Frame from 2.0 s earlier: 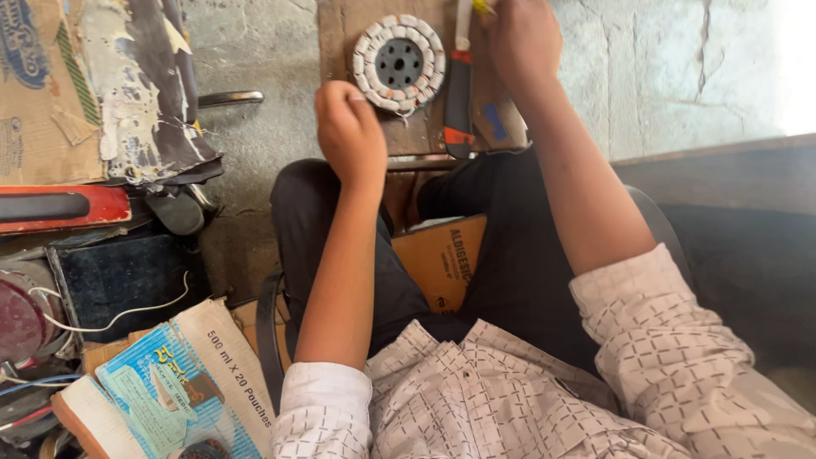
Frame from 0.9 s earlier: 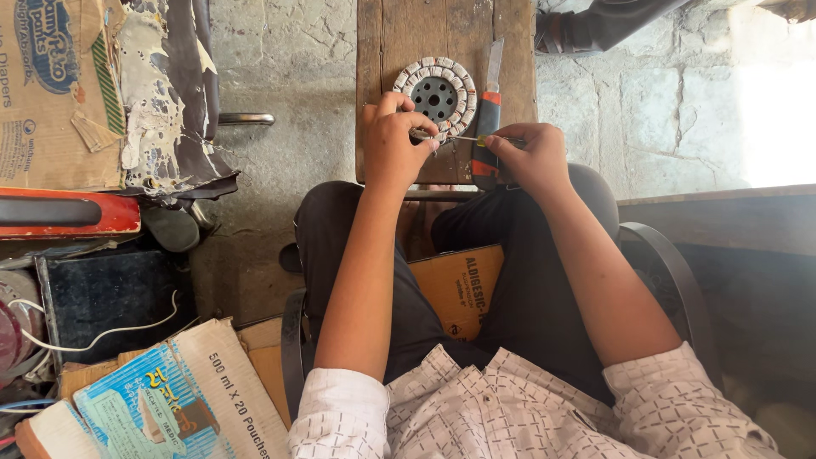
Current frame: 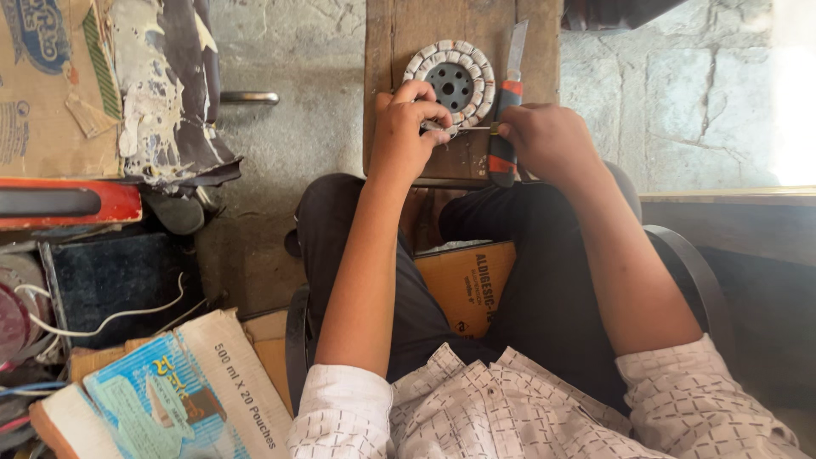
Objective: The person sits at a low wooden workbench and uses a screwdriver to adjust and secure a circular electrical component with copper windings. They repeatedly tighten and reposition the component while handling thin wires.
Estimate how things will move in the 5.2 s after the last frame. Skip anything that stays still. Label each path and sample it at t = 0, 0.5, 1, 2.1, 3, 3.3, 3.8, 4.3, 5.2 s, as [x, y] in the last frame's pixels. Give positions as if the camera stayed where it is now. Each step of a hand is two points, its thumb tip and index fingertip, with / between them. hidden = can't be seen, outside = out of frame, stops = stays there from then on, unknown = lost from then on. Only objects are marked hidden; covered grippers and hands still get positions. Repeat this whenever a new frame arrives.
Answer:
yellow-handled screwdriver: [493, 129] [493, 131] [492, 135] [499, 138] [494, 137] [488, 140] [484, 139] [501, 113] [499, 55]
left hand: [447, 142]/[448, 124] [447, 142]/[446, 126] [451, 139]/[448, 125] [452, 136]/[448, 127] [451, 138]/[448, 130] [451, 139]/[446, 128] [447, 136]/[442, 124] [452, 133]/[449, 125] [472, 123]/[474, 121]
right hand: [504, 126]/[508, 124] [499, 134]/[501, 126] [498, 136]/[502, 129] [504, 138]/[509, 132] [502, 137]/[512, 137] [491, 136]/[502, 147] [487, 137]/[497, 149] [507, 114]/[504, 124] [511, 75]/[522, 53]

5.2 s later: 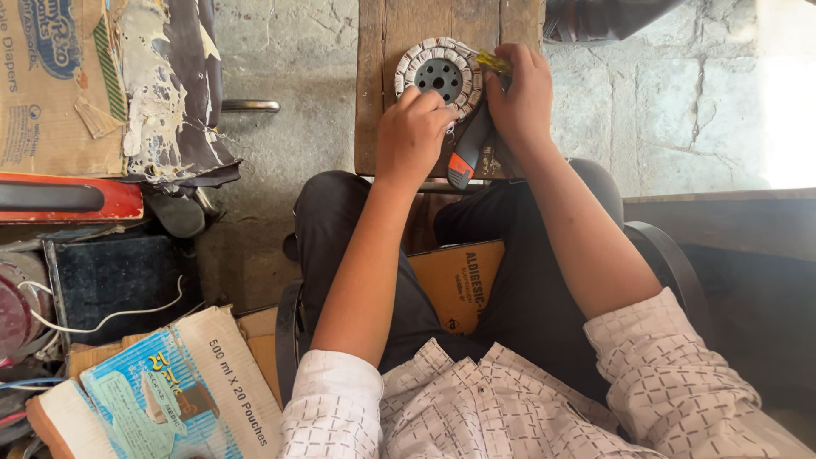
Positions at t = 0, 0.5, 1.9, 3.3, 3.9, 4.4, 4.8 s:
thin white thread: hidden hidden [433, 130] [449, 146] [450, 136] [450, 127] [467, 125]
left hand: [454, 118]/[456, 116] [456, 109]/[453, 109] [396, 65]/[389, 89] [446, 134]/[439, 112] [457, 133]/[446, 132] [440, 115]/[437, 110] [434, 107]/[433, 110]
right hand: [492, 75]/[502, 53] [509, 71]/[528, 43] [459, 106]/[467, 102] [475, 118]/[481, 112] [452, 136]/[450, 118] [465, 155]/[465, 144] [478, 137]/[499, 88]

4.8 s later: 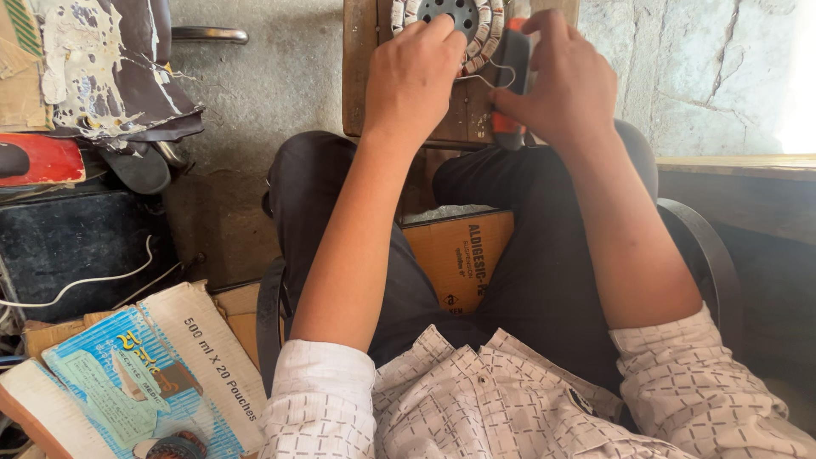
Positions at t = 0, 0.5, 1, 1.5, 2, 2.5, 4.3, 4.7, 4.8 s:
black and orange utility knife: [514, 54] [520, 27] [525, 23] [525, 23] [525, 23] [555, 2] hidden hidden hidden
thin white thread: [490, 82] [467, 95] [451, 87] [435, 90] [453, 100] stops
left hand: [448, 55]/[447, 60] [429, 24]/[422, 31] [435, 27]/[430, 30] [436, 26]/[428, 29] [436, 22]/[428, 30] [483, 33]/[456, 59] unknown
right hand: [498, 96]/[533, 32] [474, 75]/[493, 46] [459, 106]/[466, 104] [441, 99]/[449, 96] [509, 85]/[544, 27] [542, 28]/[562, 4] [485, 40]/[494, 27] [487, 42]/[490, 35] [511, 11]/[518, 4]

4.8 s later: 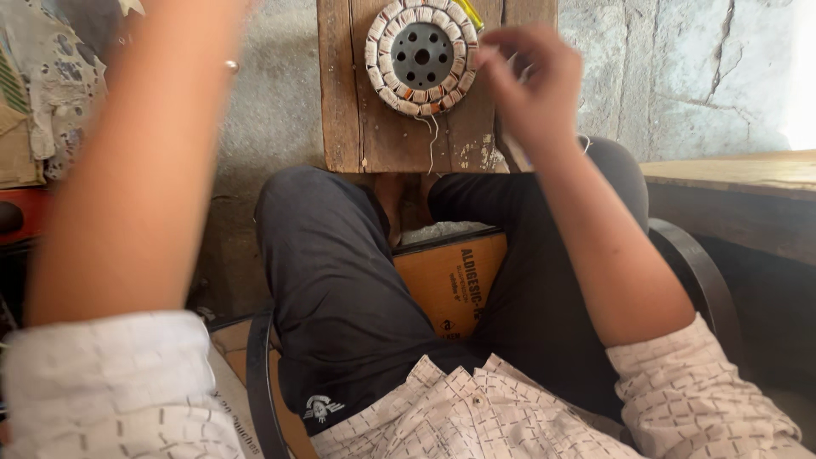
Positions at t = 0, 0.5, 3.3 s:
black and orange utility knife: hidden [524, 22] [499, 54]
left hand: outside [513, 114]/[495, 120] unknown
right hand: [478, 54]/[486, 46] [515, 61]/[544, 17] [426, 139]/[459, 128]

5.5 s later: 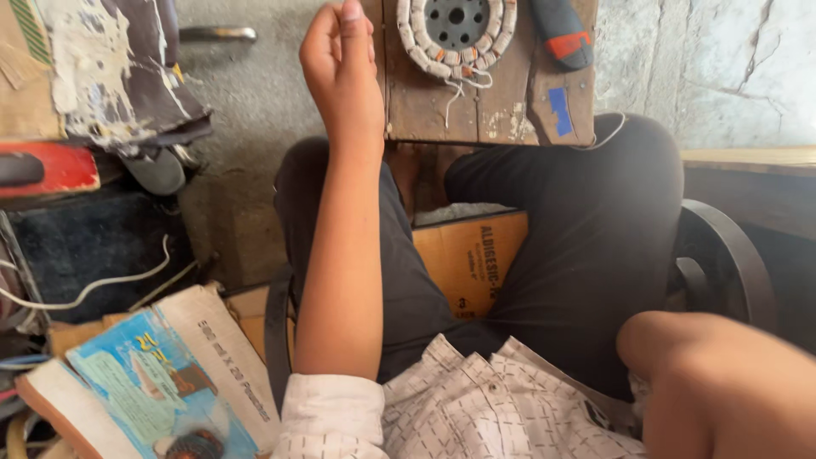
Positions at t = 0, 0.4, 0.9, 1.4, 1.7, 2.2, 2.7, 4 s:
round stator with copper windings: [456, 17] [456, 17] [456, 17] [457, 31] [458, 34] [457, 45] stops
thin white thread: [459, 89] [450, 98] [468, 135] [465, 126] [463, 121] [460, 112] [452, 121] [489, 143]
left hand: [346, 9]/[363, 44] [347, 3]/[356, 46] [410, 9]/[396, 52] [464, 71]/[458, 75] [459, 68]/[455, 72] [397, 41]/[393, 61] [395, 23]/[388, 48] [442, 65]/[434, 73]

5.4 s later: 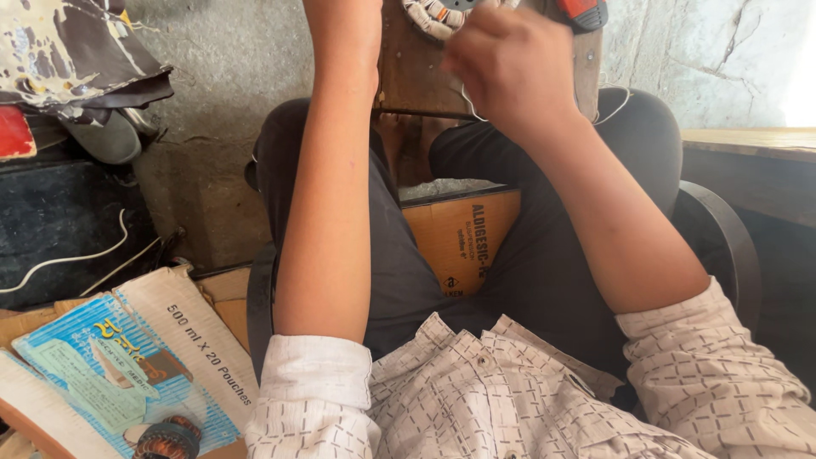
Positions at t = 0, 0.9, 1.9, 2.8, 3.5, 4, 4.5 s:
thin white thread: [469, 105] [428, 105] [432, 97] [448, 72] [441, 101] [448, 88] [464, 138]
right hand: [457, 72]/[463, 68] [464, 39]/[475, 39] [456, 46]/[471, 41] [467, 37]/[481, 35] [471, 48]/[483, 52] [468, 64]/[487, 48] [490, 293]/[485, 279]

